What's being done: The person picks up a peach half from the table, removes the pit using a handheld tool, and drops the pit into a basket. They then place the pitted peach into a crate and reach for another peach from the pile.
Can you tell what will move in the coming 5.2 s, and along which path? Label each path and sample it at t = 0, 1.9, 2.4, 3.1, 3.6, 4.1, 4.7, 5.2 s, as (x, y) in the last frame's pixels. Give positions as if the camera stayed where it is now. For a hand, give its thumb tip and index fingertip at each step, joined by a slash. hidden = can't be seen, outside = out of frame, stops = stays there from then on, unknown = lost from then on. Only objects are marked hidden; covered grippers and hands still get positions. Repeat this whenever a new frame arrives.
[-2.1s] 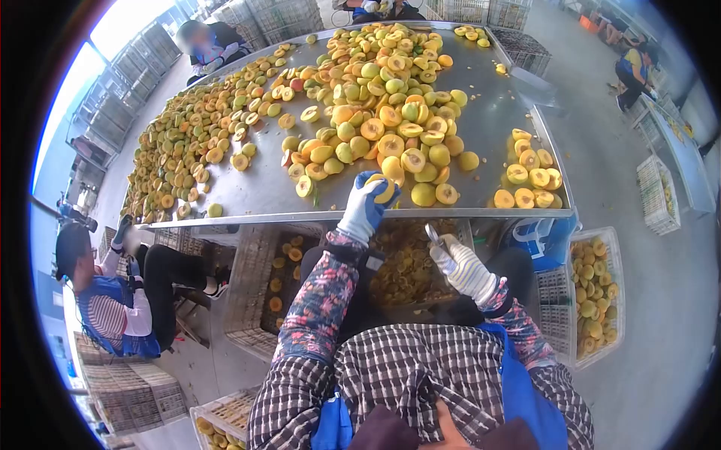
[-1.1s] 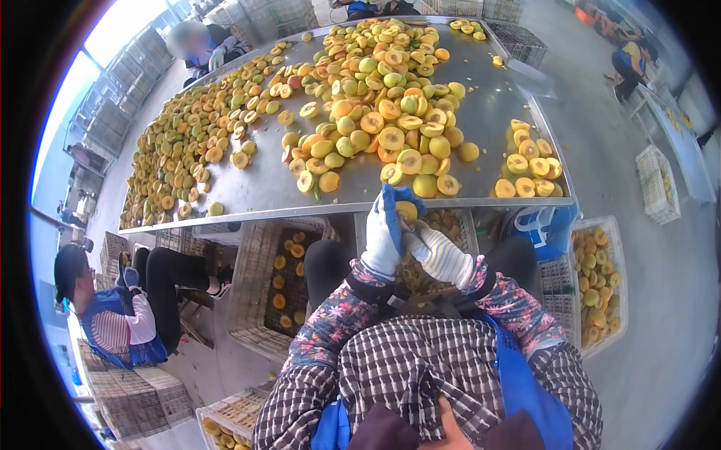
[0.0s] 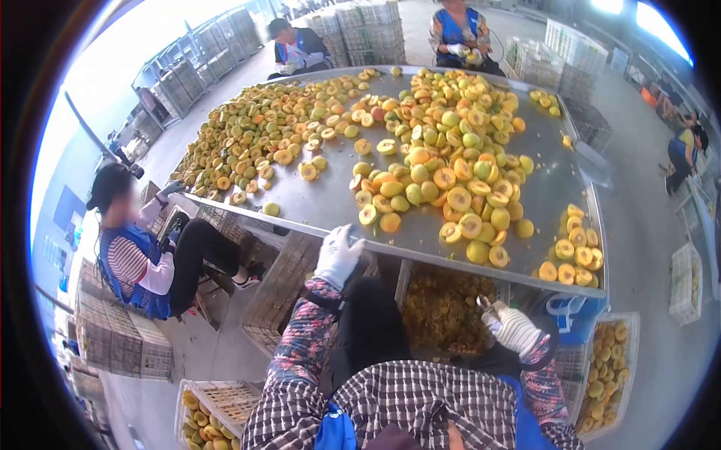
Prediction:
metal pitting tool: (486, 306) (453, 292) (460, 294) (482, 300) (468, 296) (458, 288) (451, 283) (446, 286)
orange peach half: (390, 223) (457, 280) (460, 278) (412, 267) hidden hidden hidden hidden
yellow peach half: (367, 214) (367, 214) (367, 214) (367, 214) (363, 207) (399, 236) (445, 275) (445, 277)
left hand: (361, 239)/(353, 229) (445, 248)/(464, 264) (453, 241)/(468, 263) (394, 237)/(414, 249) (370, 214)/(359, 203) (392, 217)/(403, 217) (423, 246)/(452, 262) (428, 244)/(458, 266)
right hand: (486, 317)/(494, 314) (456, 301)/(443, 302) (472, 291)/(457, 312) (478, 309)/(481, 308) (464, 309)/(472, 309) (455, 304)/(459, 303) (449, 295)/(461, 289) (444, 301)/(447, 288)

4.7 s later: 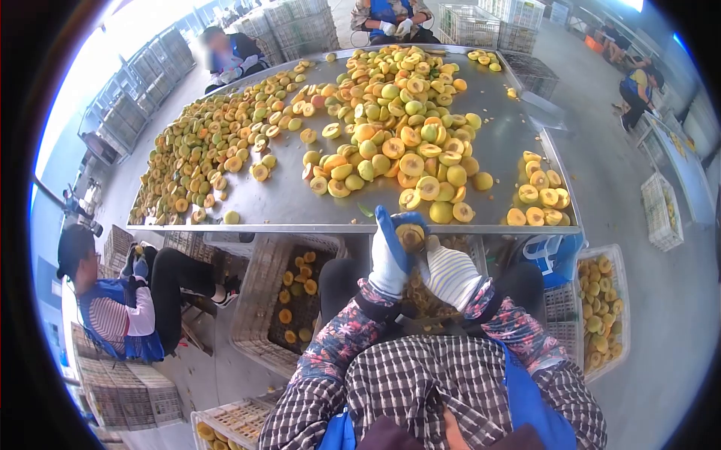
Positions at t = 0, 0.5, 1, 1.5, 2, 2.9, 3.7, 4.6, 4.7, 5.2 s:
metal pitting tool: (419, 244) (415, 248) (416, 262) (420, 261) (436, 262) (463, 262) (452, 252) (426, 262) stops
yellow peach half: (410, 236) (412, 238) (417, 251) (427, 245) (400, 243) hidden hidden hidden hidden hidden
yellow-green peach half: (410, 199) (410, 199) (410, 199) (410, 199) (410, 199) (411, 197) (409, 245) stops
left hand: (382, 213)/(415, 223) (387, 210)/(422, 226) (392, 213)/(425, 241) (397, 207)/(433, 238) (376, 213)/(398, 229) (418, 201)/(405, 191) (406, 233)/(413, 230) (397, 231)/(421, 233) stops
right hand: (419, 257)/(430, 249) (416, 263)/(416, 250) (418, 276)/(413, 262) (422, 268)/(409, 270) (446, 265)/(433, 288) (466, 274)/(468, 251) (453, 269)/(452, 241) (426, 271)/(431, 263) (426, 272)/(431, 266) (424, 269)/(427, 262)

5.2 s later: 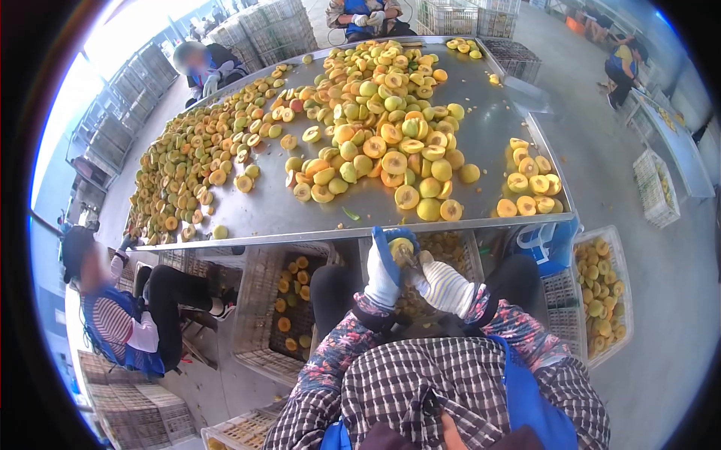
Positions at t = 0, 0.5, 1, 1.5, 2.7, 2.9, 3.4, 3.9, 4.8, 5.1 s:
metal pitting tool: (410, 260) (411, 270) (406, 265) (410, 261) (433, 257) (440, 256) (449, 260) (434, 224) (435, 242) (428, 254)
yellow-orange peach half: (407, 197) (407, 197) (407, 197) (407, 197) (407, 197) (407, 197) (411, 200) (415, 243) (412, 243) (416, 247)
left hand: (377, 233)/(407, 235) (386, 226)/(416, 250) (378, 224)/(412, 241) (387, 217)/(415, 237) (325, 239)/(326, 233) (305, 236)/(291, 225) (413, 200)/(399, 187) (416, 244)/(414, 232) (407, 235)/(411, 222) (398, 229)/(414, 224)
right hand: (412, 272)/(415, 264) (412, 284)/(417, 270) (407, 277)/(403, 266) (416, 266)/(412, 283) (431, 278)/(440, 261) (436, 277)/(445, 261) (444, 276)/(447, 267) (426, 249)/(429, 230) (427, 262)/(439, 245) (430, 264)/(438, 256)

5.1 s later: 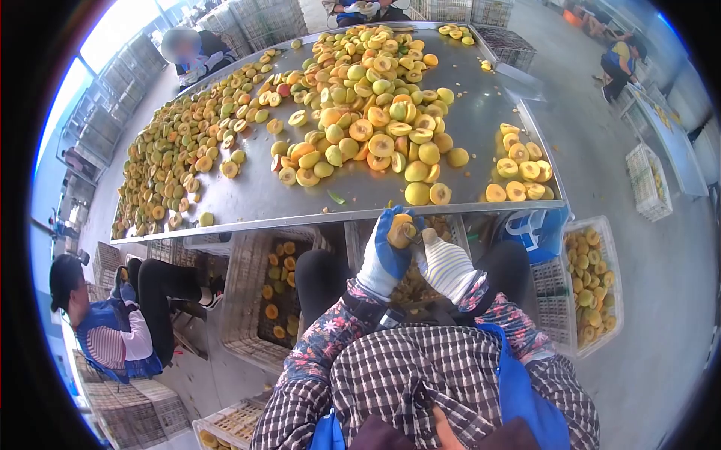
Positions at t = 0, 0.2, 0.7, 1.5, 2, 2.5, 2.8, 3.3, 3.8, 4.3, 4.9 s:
metal pitting tool: (413, 238) (411, 242) (410, 243) (412, 246) (410, 250) (412, 253) (408, 252) (403, 260) (411, 258) (410, 267) (430, 262)
yellow-orange peach half: (401, 231) (401, 236) (402, 231) (406, 238) (405, 240) (403, 246) (404, 246) (410, 248) (407, 250) (408, 254) (333, 235)
left hand: (382, 212)/(399, 208) (395, 223)/(407, 217) (409, 234)/(401, 215) (414, 236)/(413, 224) (405, 233)/(408, 224) (406, 231)/(414, 227) (396, 215)/(416, 232) (408, 222)/(417, 236) (412, 224)/(421, 240) (411, 226)/(423, 242) (328, 213)/(337, 219)
right hand: (415, 249)/(424, 240) (414, 255)/(423, 248) (411, 255)/(420, 249) (407, 258)/(411, 252) (404, 259)/(398, 244) (413, 255)/(409, 265) (406, 254)/(402, 274) (402, 270)/(399, 250) (409, 260)/(408, 281) (413, 260)/(413, 285) (433, 276)/(434, 259)

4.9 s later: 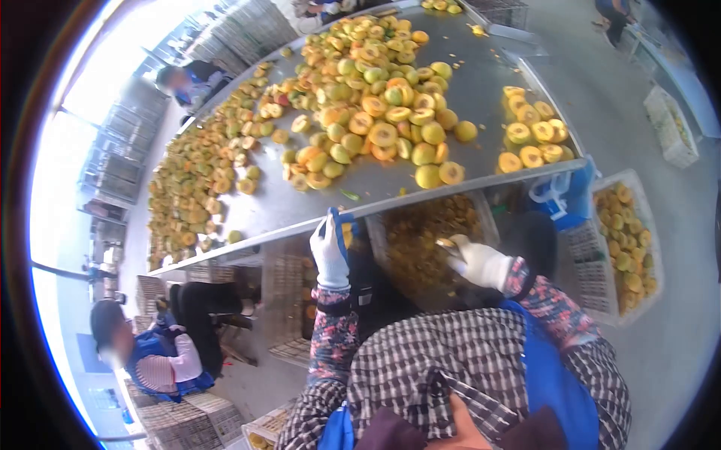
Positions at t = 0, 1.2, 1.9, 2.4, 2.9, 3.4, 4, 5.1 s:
metal pitting tool: (447, 246) (433, 220) (413, 242) (411, 231) (416, 224) (411, 229) (411, 225) (411, 245)
yellow-orange peach half: (427, 177) (399, 207) (400, 233) (402, 222) (402, 211) (401, 221) (400, 217) (405, 226)
left hand: (336, 215)/(347, 218) (397, 201)/(405, 186) (396, 218)/(409, 216) (388, 208)/(407, 207) (394, 203)/(397, 187) (387, 206)/(405, 204) (384, 211)/(391, 193) (386, 199)/(416, 211)
right hand: (452, 261)/(452, 243) (436, 241)/(440, 226) (420, 248)/(425, 239) (415, 245)/(423, 233) (417, 238)/(420, 229) (412, 243)/(414, 234) (412, 240)/(409, 238) (423, 237)/(415, 257)

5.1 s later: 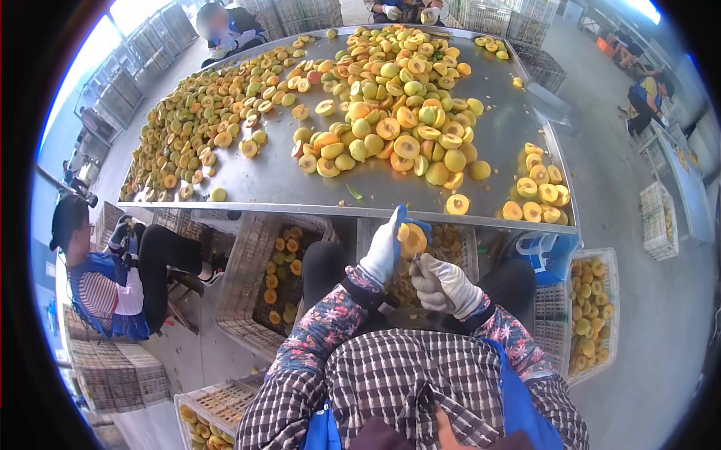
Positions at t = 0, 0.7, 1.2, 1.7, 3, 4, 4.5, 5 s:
metal pitting tool: (416, 259) (463, 241) (498, 235) (442, 231) (422, 258) (430, 258) (421, 260) (425, 261)
yellow peach half: (457, 205) (457, 205) (464, 202) (426, 226) (418, 246) (426, 251) stops
left hand: (401, 208)/(423, 228) (326, 209)/(313, 196) (468, 207)/(455, 193) (430, 219)/(437, 208) (414, 216)/(426, 228) (418, 215)/(432, 236) (406, 220)/(427, 236) (409, 214)/(427, 235)
right hand: (430, 254)/(416, 270) (459, 256)/(455, 256) (494, 246)/(485, 247) (447, 251)/(455, 237) (421, 274)/(427, 262) (430, 273)/(432, 262) (416, 277)/(419, 267) (423, 276)/(421, 271)

